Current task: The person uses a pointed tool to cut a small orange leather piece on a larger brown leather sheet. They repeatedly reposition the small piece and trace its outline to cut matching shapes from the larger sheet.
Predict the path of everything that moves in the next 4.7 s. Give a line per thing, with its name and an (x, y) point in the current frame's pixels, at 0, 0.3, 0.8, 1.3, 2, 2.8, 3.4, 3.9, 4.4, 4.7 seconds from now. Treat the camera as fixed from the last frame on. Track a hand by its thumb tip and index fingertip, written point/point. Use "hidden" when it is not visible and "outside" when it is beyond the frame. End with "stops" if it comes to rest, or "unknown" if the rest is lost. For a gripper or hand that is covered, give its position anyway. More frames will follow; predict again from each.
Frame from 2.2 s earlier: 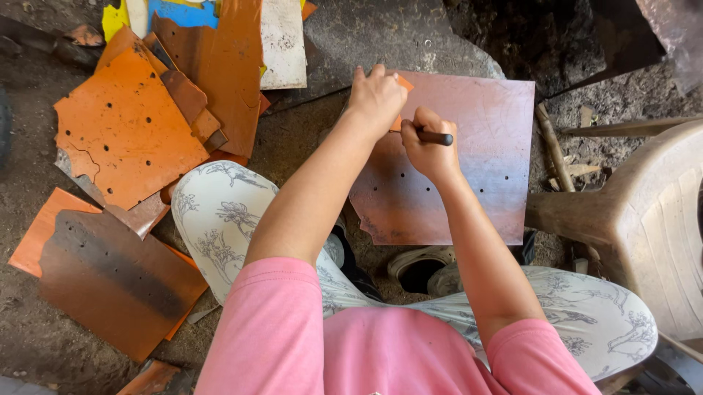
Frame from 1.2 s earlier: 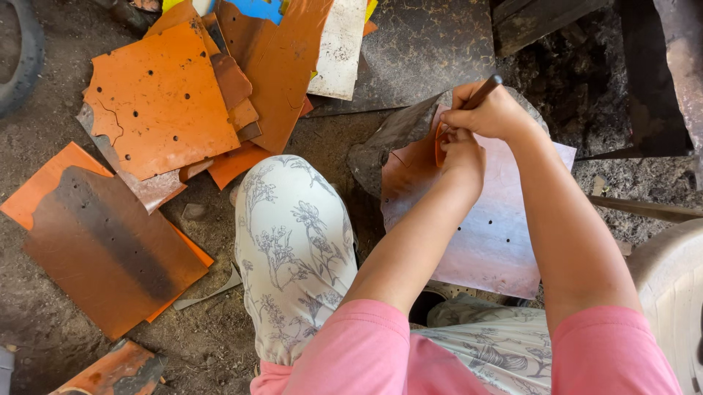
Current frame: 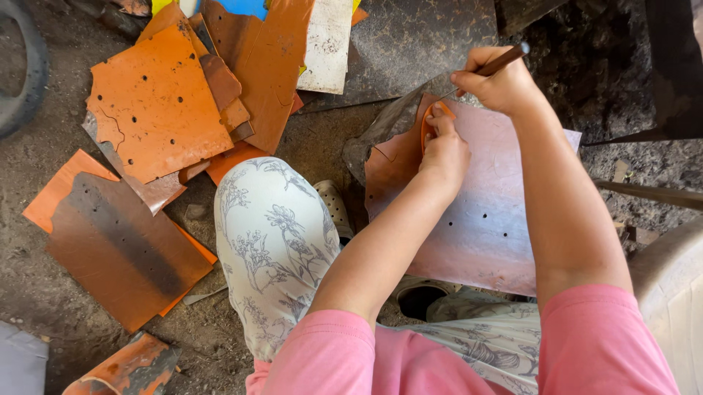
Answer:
small curved orange template: (429, 123) (429, 123) (429, 115) (401, 106) (372, 96) (363, 60) (350, 181) (445, 218) outside (675, 229)
wood-handled pointed tool: (489, 69) (502, 87) (541, 169) (537, 239) (433, 178) (501, 213) (417, 234) (691, 245) outside outside
left hand: (435, 148)/(439, 133) (437, 152)/(434, 140) (422, 138)/(418, 99) (382, 121)/(385, 114) (371, 110)/(369, 94) (357, 69)/(356, 65) (328, 178)/(324, 175) (432, 230)/(443, 201) outside outside/(691, 225)
right hand: (454, 77)/(467, 83) (464, 90)/(479, 97) (542, 140)/(532, 140) (542, 214)/(534, 211) (425, 164)/(427, 159) (500, 188)/(497, 183) (396, 221)/(409, 211) outside outside outside

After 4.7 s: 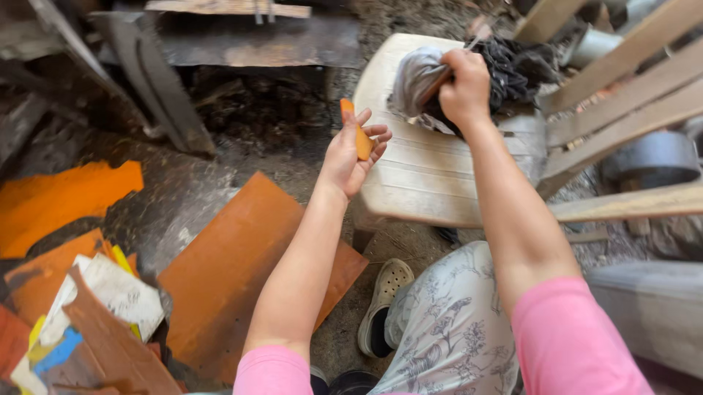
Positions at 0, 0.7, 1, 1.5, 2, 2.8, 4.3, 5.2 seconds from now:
small curved orange template: (357, 132) (379, 161) (355, 152) (393, 123) (289, 292) (212, 331) (227, 310) (211, 319)
wood-handled pointed tool: (443, 75) (404, 129) (410, 141) (423, 125) (409, 144) (247, 364) (265, 337) (242, 341)
large brown sheet with a row of holes: (250, 280) (250, 280) (250, 280) (250, 280) (250, 280) (250, 283) (264, 270) (264, 270)
crumpled grey and black bag: (467, 82) (435, 121) (410, 138) (420, 125) (382, 185) stops
left hand: (345, 114)/(368, 113) (363, 152)/(377, 146) (338, 136)/(356, 130) (408, 117)/(402, 104) (306, 294)/(280, 279) (199, 350)/(186, 349) (237, 327)/(218, 323) (211, 342)/(195, 334)
right hand: (448, 80)/(439, 65) (409, 113)/(409, 102) (387, 142)/(387, 125) (408, 118)/(421, 112) (390, 140)/(389, 134) (228, 358)/(231, 340) (255, 330)/(260, 329) (227, 339)/(236, 330)

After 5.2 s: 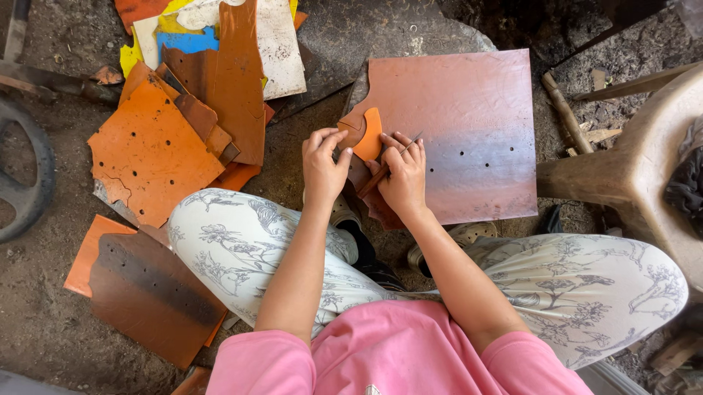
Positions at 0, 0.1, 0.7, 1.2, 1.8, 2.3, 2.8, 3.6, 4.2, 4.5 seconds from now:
small curved orange template: (371, 135) (371, 135) (370, 133) (369, 133) (371, 114) stops
wood-handled pointed tool: (381, 174) (380, 174) (380, 171) (380, 172) (439, 94) (429, 95) (411, 67) (394, 71) (390, 61) (410, 76)
left hand: (351, 152)/(345, 134) (349, 150)/(345, 132) (350, 146)/(345, 128) (348, 143)/(342, 126) (374, 147)/(381, 128) stops
right hand: (370, 162)/(386, 163) (369, 162)/(386, 161) (367, 160)/(385, 161) (365, 160)/(386, 162) (418, 85)/(422, 93) (402, 90)/(409, 89) (385, 77)/(396, 78) (372, 86)/(386, 88) (373, 81)/(383, 80) (385, 90)/(399, 89)

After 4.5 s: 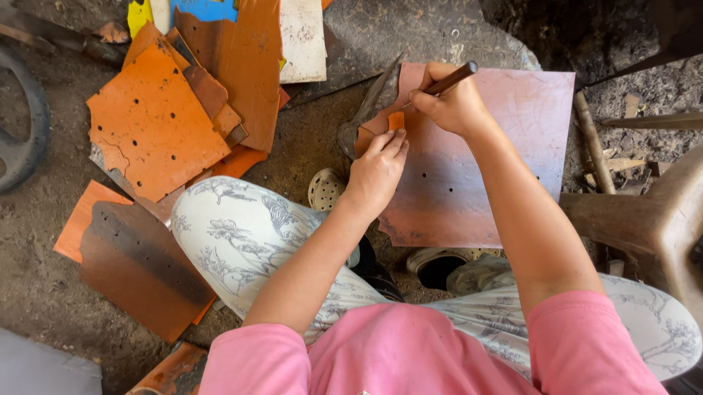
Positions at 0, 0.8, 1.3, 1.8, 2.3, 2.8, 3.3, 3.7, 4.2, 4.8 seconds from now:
small curved orange template: (397, 122) (396, 123) (396, 124) (393, 136) (392, 145) (393, 148) (398, 117) (383, 147) (382, 149) (386, 142)
wood-handled pointed tool: (443, 84) (443, 151) (424, 191) (398, 215) (387, 201) (408, 196) (467, 176) (424, 107) (411, 114) (404, 92)
left hand: (393, 158)/(403, 140) (389, 153)/(399, 134) (386, 145)/(401, 133) (395, 139)/(394, 142) (385, 141)/(395, 139) (398, 137)/(393, 142) (401, 157)/(400, 151) (408, 166)/(408, 143) (409, 170)/(410, 146) (403, 169)/(401, 149)
right hand: (412, 95)/(428, 97) (422, 132)/(432, 143) (409, 170)/(416, 181) (389, 185)/(394, 196) (372, 169)/(383, 185) (390, 172)/(402, 185) (437, 161)/(440, 170) (395, 119)/(408, 122) (386, 129)/(400, 130) (389, 109)/(405, 105)

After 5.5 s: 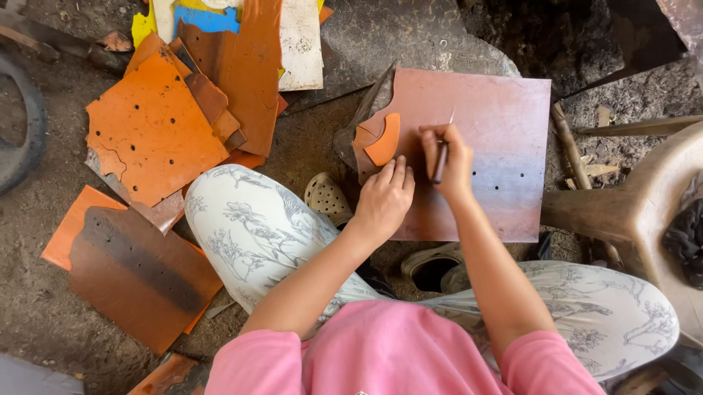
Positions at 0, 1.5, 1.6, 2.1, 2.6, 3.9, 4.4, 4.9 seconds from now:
small curved orange template: (387, 140) (399, 147) (398, 152) (399, 149) (388, 144) (385, 142) stops
wood-handled pointed tool: (443, 154) (429, 171) (428, 177) (428, 179) (417, 172) (413, 171) (435, 164) (429, 154)
left hand: (399, 187)/(404, 167) (395, 184)/(382, 159) (400, 187)/(385, 161) (393, 179)/(384, 156) (384, 174)/(367, 151) (381, 169)/(365, 153) (379, 168)/(362, 153) (378, 169)/(360, 157)
right hand: (426, 129)/(429, 131) (410, 156)/(421, 157) (411, 160)/(421, 161) (407, 164)/(420, 164) (394, 162)/(410, 161) (392, 160)/(408, 159) (418, 145)/(430, 151) (412, 143)/(424, 144)

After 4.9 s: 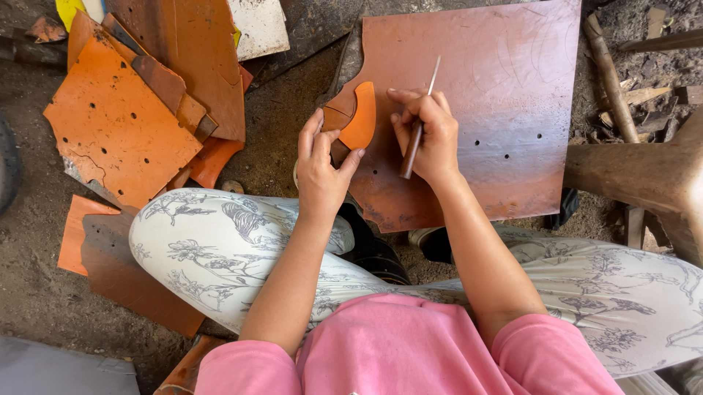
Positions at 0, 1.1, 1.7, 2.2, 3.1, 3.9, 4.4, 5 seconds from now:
small curved orange template: (361, 117) (355, 129) (355, 131) (367, 116) (370, 105) (409, 169) (423, 157) (425, 156)
wood-handled pointed tool: (417, 129) (396, 80) (382, 88) (391, 57) (502, 83) (440, 188) (448, 181) (461, 155)
left hand: (361, 151)/(337, 140) (399, 160)/(379, 125) (386, 158)/(378, 135) (379, 152)/(372, 142) (383, 142)/(378, 130) (314, 134)/(306, 121) (321, 129)/(319, 121) (291, 123)/(279, 108)
right hand: (396, 116)/(409, 119) (359, 79)/(367, 104) (343, 93)/(360, 113) (352, 72)/(382, 79) (485, 48)/(468, 64) (424, 180)/(428, 170) (431, 170)/(444, 166) (447, 143)/(458, 139)

